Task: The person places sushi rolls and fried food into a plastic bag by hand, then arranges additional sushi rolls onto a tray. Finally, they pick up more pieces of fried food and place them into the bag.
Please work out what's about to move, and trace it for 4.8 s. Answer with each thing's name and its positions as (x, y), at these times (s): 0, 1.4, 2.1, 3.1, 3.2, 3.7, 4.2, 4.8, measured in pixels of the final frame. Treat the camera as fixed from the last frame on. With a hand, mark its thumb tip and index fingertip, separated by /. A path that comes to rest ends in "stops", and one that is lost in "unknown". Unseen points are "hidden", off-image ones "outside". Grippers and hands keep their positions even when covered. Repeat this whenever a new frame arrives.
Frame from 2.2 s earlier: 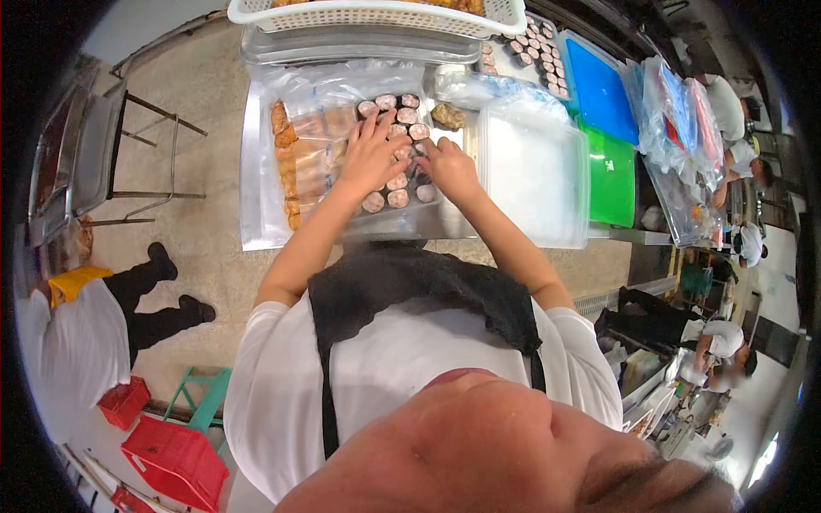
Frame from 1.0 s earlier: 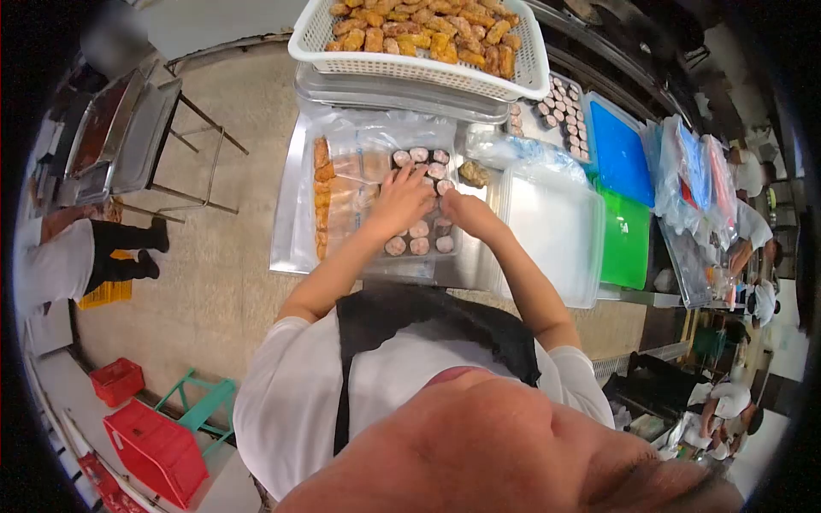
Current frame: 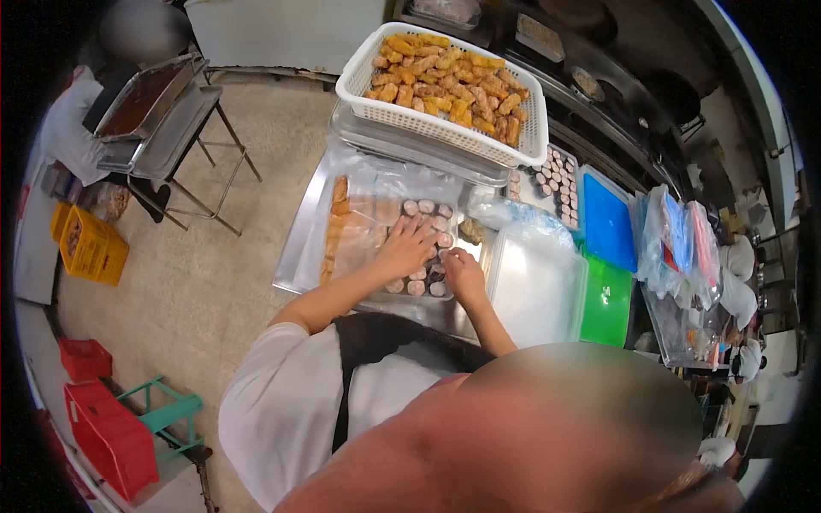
left hand: (431, 255)/(438, 232) (430, 274)/(430, 239) (331, 213)/(325, 198) (328, 209)/(328, 196) (328, 209)/(328, 196) (359, 229)/(354, 203) (350, 225)/(352, 206) (352, 229)/(352, 206)
right hand: (444, 266)/(443, 258) (451, 259)/(458, 246) (452, 261)/(458, 248) (405, 270)/(412, 245) (405, 269)/(412, 246) (410, 269)/(416, 254) (412, 268)/(415, 260) (414, 266)/(415, 263)

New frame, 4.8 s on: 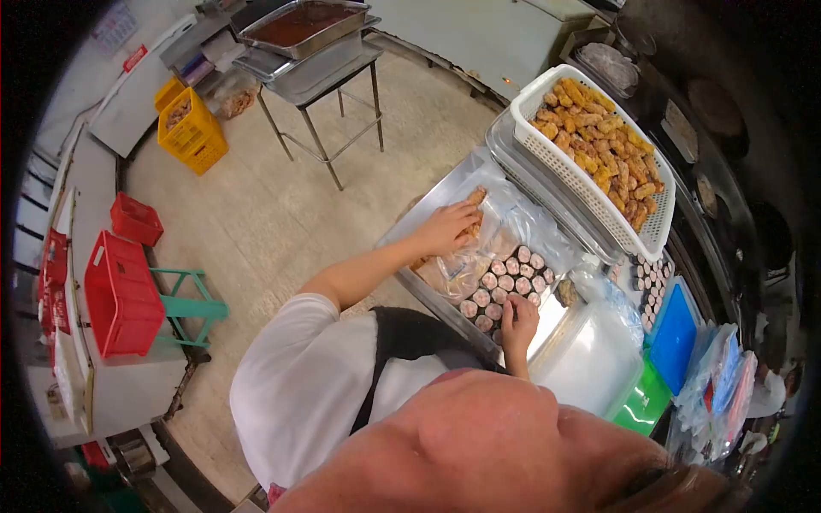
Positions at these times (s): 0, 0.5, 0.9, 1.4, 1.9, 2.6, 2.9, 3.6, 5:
left hand: (467, 240)/(477, 219) (466, 240)/(477, 220) (465, 240)/(477, 218) (475, 243)/(474, 224) (466, 232)/(470, 219) (465, 232)/(468, 221) (465, 230)/(469, 218) (480, 293)/(490, 287) (484, 322)/(493, 314)
right hand: (508, 302)/(510, 299) (510, 303)/(511, 300) (510, 304)/(511, 301) (521, 305)/(521, 300) (512, 330)/(515, 318) (496, 329)/(497, 312) (507, 336)/(511, 320) (500, 348)/(506, 337) (485, 345)/(504, 326)

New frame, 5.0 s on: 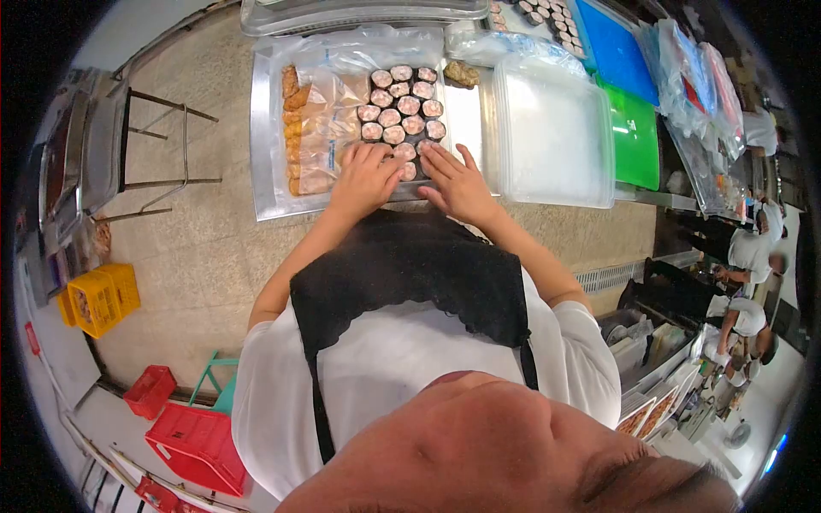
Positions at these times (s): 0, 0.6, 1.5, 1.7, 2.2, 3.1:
left hand: (400, 173)/(401, 159) (398, 170)/(400, 160) (401, 166)/(409, 139) (400, 168)/(406, 141) (378, 135)/(381, 116) (333, 126)/(323, 93)
right hand: (423, 190)/(423, 158) (417, 166)/(415, 138) (411, 138)/(407, 114) (411, 136)/(408, 117) (411, 133)/(407, 119) (532, 86)/(540, 70)

